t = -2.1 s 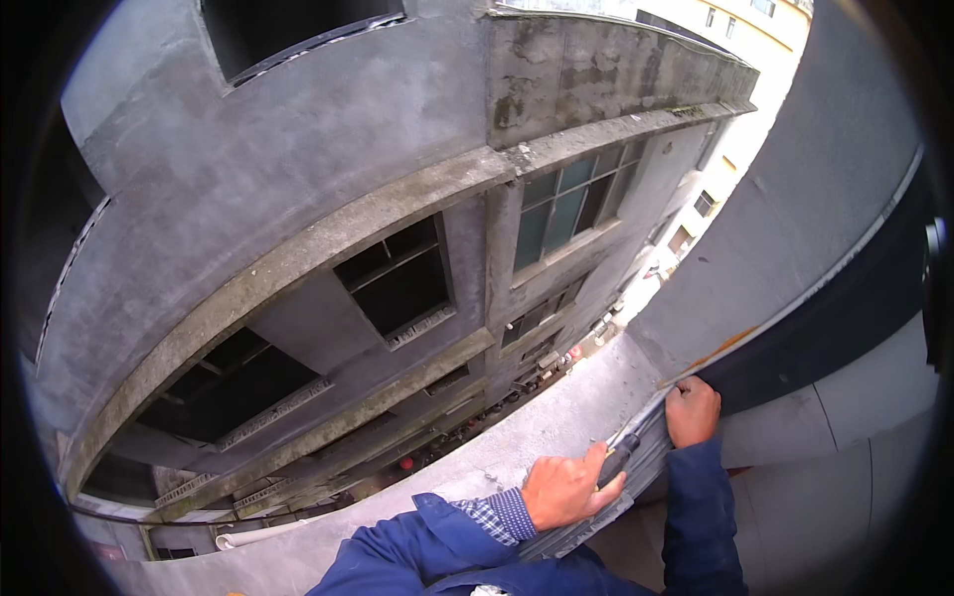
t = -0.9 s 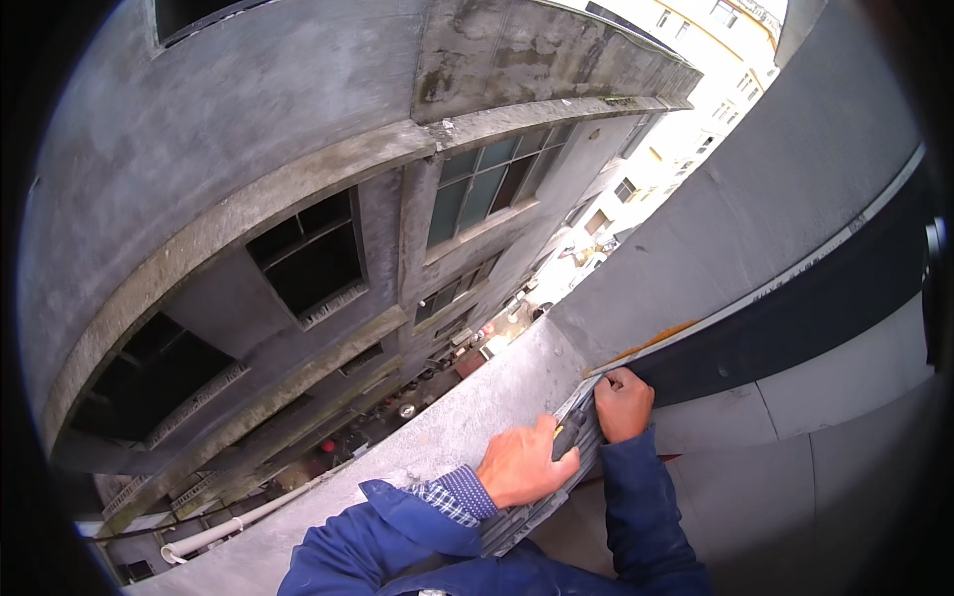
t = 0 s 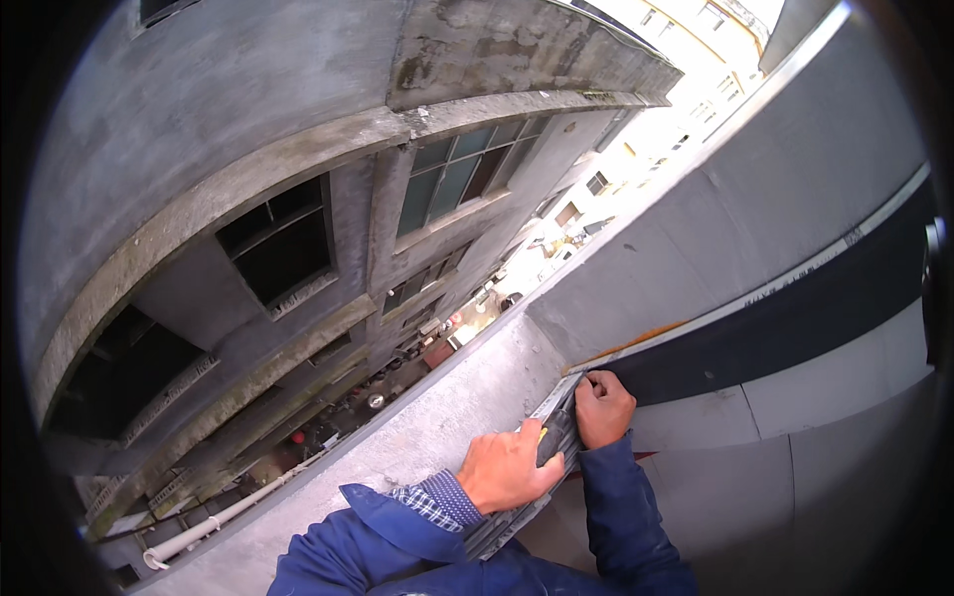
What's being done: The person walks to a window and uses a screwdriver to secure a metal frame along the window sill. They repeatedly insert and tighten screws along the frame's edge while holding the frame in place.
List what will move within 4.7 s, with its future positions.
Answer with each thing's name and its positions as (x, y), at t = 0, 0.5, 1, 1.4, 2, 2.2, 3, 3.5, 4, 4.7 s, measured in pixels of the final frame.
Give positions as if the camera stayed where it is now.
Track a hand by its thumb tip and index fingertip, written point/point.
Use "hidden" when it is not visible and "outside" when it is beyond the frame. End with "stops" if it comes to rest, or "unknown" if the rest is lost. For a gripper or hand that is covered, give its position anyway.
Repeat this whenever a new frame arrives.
black and yellow screwdriver: (560, 419) (536, 429) (543, 415) (539, 418) (525, 429) (541, 411) stops
left hand: (559, 457)/(535, 426) (526, 467)/(514, 433) (538, 439)/(521, 422) (531, 453)/(524, 424) (513, 464)/(503, 433) (530, 443)/(515, 421) (532, 439)/(519, 414) (533, 443)/(522, 416) (532, 447)/(523, 417) (530, 450)/(522, 418)
right hand: (587, 380)/(589, 377) (547, 433)/(559, 412) (540, 428)/(556, 403) (538, 431)/(559, 404) (534, 431)/(557, 406) (534, 431)/(557, 406) (560, 397)/(569, 377) (569, 377)/(568, 379) stops

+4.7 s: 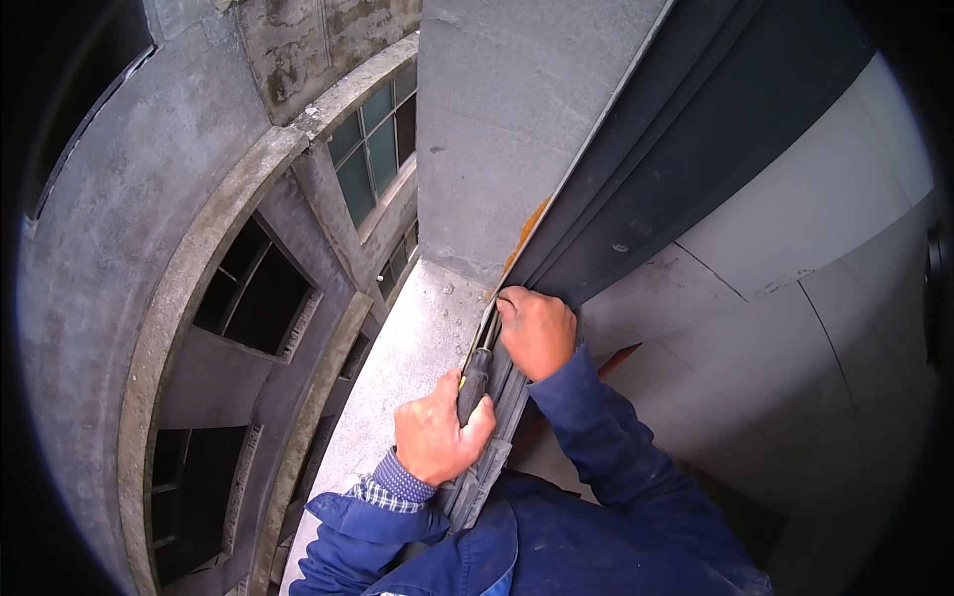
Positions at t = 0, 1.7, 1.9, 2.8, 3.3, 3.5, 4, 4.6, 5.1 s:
black and yellow screwdriver: (480, 361) (521, 418) (533, 436) (473, 357) (485, 377) (503, 382) (543, 397) (562, 402) (543, 401)
thin brass-colored metal strip: (468, 358) hidden (527, 426) (462, 348) (473, 367) (490, 379) (501, 421) (489, 403) (463, 401)
left hand: (481, 402)/(459, 370) (513, 465)/(494, 429) (521, 481)/(506, 446) (470, 394)/(453, 375) (488, 414)/(464, 384) (505, 436)/(481, 394) (489, 437)/(488, 431) (453, 396)/(453, 398) (423, 383)/(428, 372)
right hand: (500, 301)/(504, 297) (549, 353)/(553, 352) (567, 375)/(574, 380) (505, 381)/(513, 382) (484, 381)/(491, 397) (498, 379)/(495, 404) (512, 389)/(507, 400) (524, 396)/(518, 394) (506, 406)/(495, 405)

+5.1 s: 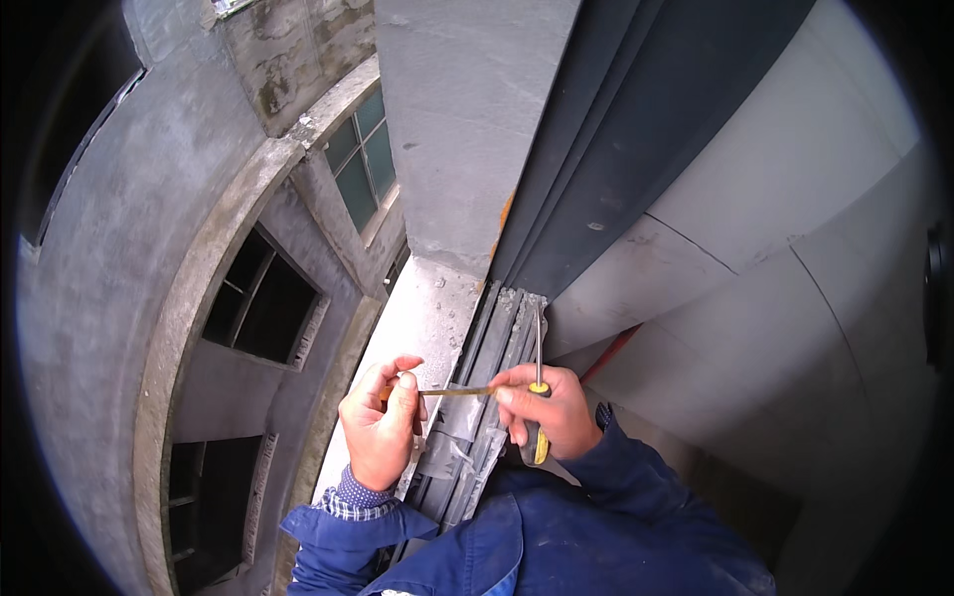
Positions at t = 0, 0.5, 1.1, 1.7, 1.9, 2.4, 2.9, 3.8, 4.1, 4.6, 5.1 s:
black and yellow screwdriver: (538, 389) (535, 368) (516, 363) (529, 358) (529, 362) (526, 362) (527, 359) (527, 353) (528, 353) (523, 342) (527, 342)
thin brass-colored metal strip: (456, 392) (463, 369) (467, 325) (479, 315) stops
left hand: (415, 375)/(420, 365) (440, 408)/(445, 426) (459, 343)/(466, 365) (467, 332)/(479, 347) (466, 335)/(477, 350) (466, 335)/(477, 352) (465, 336)/(478, 352) (467, 338)/(479, 354) (467, 345)/(479, 359) (463, 349)/(472, 364) (464, 334)/(474, 350)
right hand: (499, 396)/(490, 396) (500, 356)/(493, 355) (518, 373)/(508, 327) (524, 381)/(520, 340) (522, 384)/(518, 344) (521, 386)/(517, 348) (524, 384)/(517, 341) (524, 378)/(523, 332) (524, 376)/(524, 331) (521, 365)/(516, 322) (528, 364)/(524, 323)

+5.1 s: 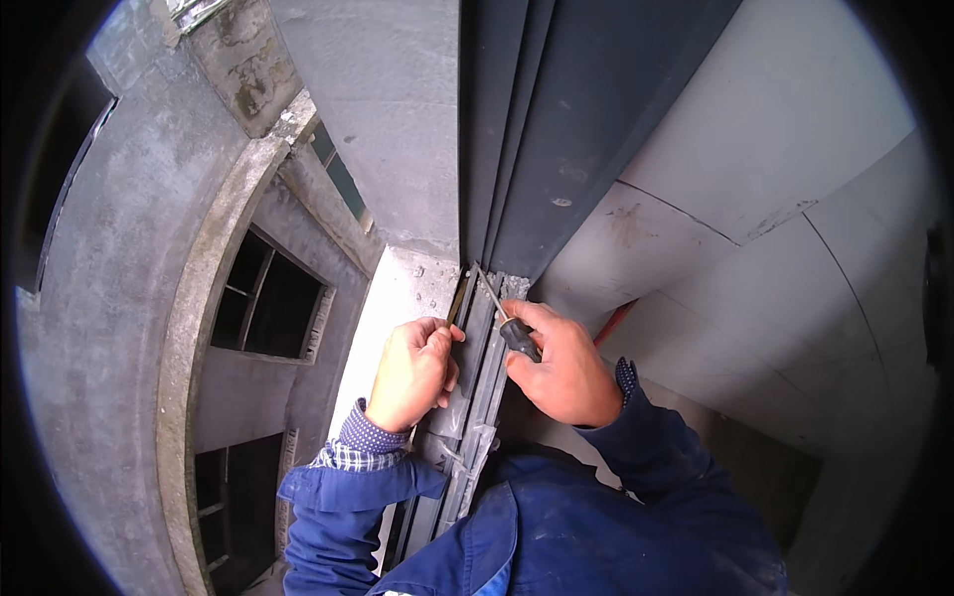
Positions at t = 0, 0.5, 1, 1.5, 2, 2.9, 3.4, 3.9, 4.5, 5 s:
black and yellow screwdriver: (513, 329) (511, 335) (510, 334) (504, 327) (509, 335) (520, 364) (518, 359) (515, 350) (526, 360) (515, 445)
thin brass-colored metal strip: (458, 302) (458, 301) (460, 300) (460, 301) (460, 302) (450, 317) (456, 302) (457, 301) (477, 356) hidden
left hand: (446, 325)/(460, 340) (446, 328)/(461, 343) (447, 331)/(462, 343) (448, 326)/(462, 341) (447, 331)/(459, 345) (435, 351)/(445, 359) (445, 323)/(459, 339) (443, 328)/(456, 345) (455, 396)/(464, 404) (497, 466)/(479, 474)
right hand: (514, 354)/(509, 309) (517, 356)/(508, 311) (513, 358)/(505, 310) (506, 348)/(499, 301) (510, 358)/(507, 310) (521, 386)/(516, 339) (517, 382)/(514, 335) (515, 373)/(513, 325) (524, 382)/(523, 335) (509, 469)/(504, 454)

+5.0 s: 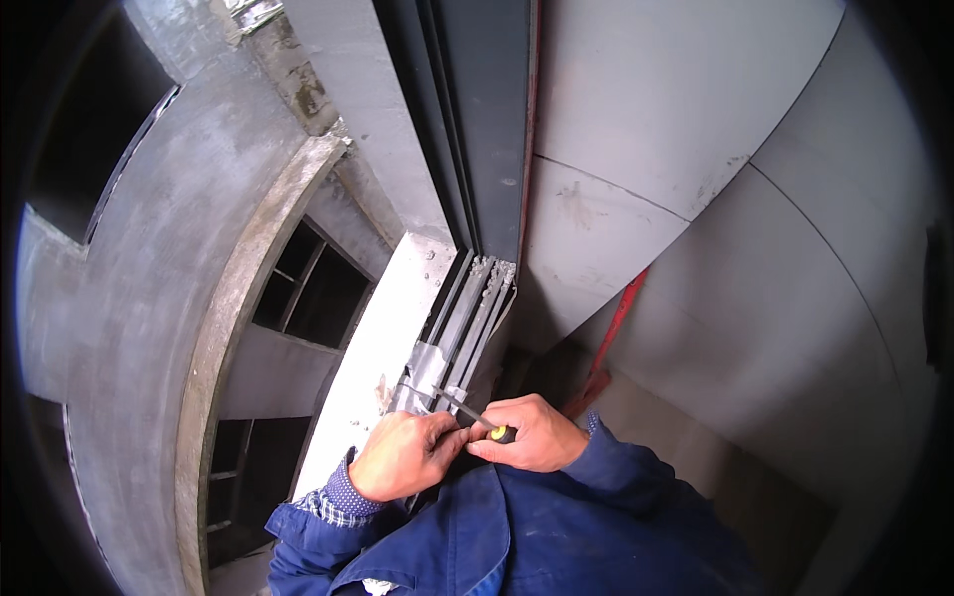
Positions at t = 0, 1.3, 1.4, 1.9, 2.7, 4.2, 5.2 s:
black and yellow screwdriver: (486, 423) (503, 335) (510, 345) (528, 402) (561, 385) (531, 390) (519, 410)
thin brass-colored metal strip: hidden hidden hidden (452, 370) (458, 295) stops
left hand: (462, 438)/(446, 444) (465, 381)/(472, 373) (457, 392)/(463, 392) (431, 412)/(437, 430) (439, 318)/(443, 340) (438, 319)/(449, 333) (436, 316)/(447, 331)
right hand: (475, 445)/(474, 430) (479, 307)/(485, 330) (493, 336)/(491, 342) (499, 386)/(499, 400) (532, 371)/(531, 385) (505, 375)/(501, 384) (486, 399)/(486, 405)

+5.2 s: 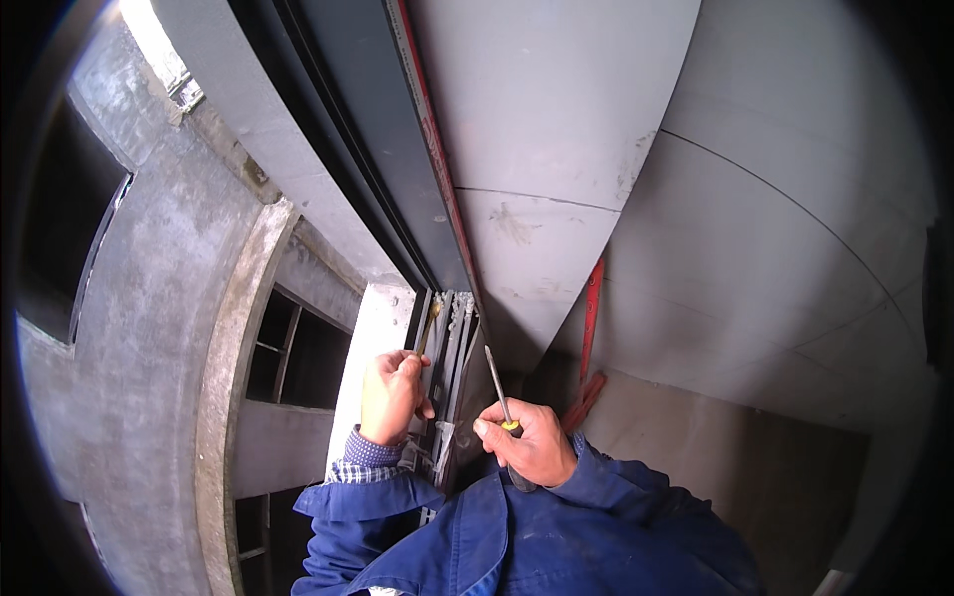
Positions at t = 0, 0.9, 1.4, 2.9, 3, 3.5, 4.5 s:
black and yellow screwdriver: (511, 428) (500, 434) (504, 415) (478, 365) (476, 363) (472, 341) (448, 350)
left hand: (413, 355)/(427, 367) (415, 358)/(429, 370) (420, 349)/(436, 359) (419, 375)/(426, 358) (423, 372)/(430, 352) stops
right hand: (477, 423)/(478, 430) (496, 468)/(486, 415) (497, 444)/(492, 399) (492, 409)/(481, 347) (493, 397)/(481, 344) (477, 364)/(471, 329) (438, 380)/(440, 339)

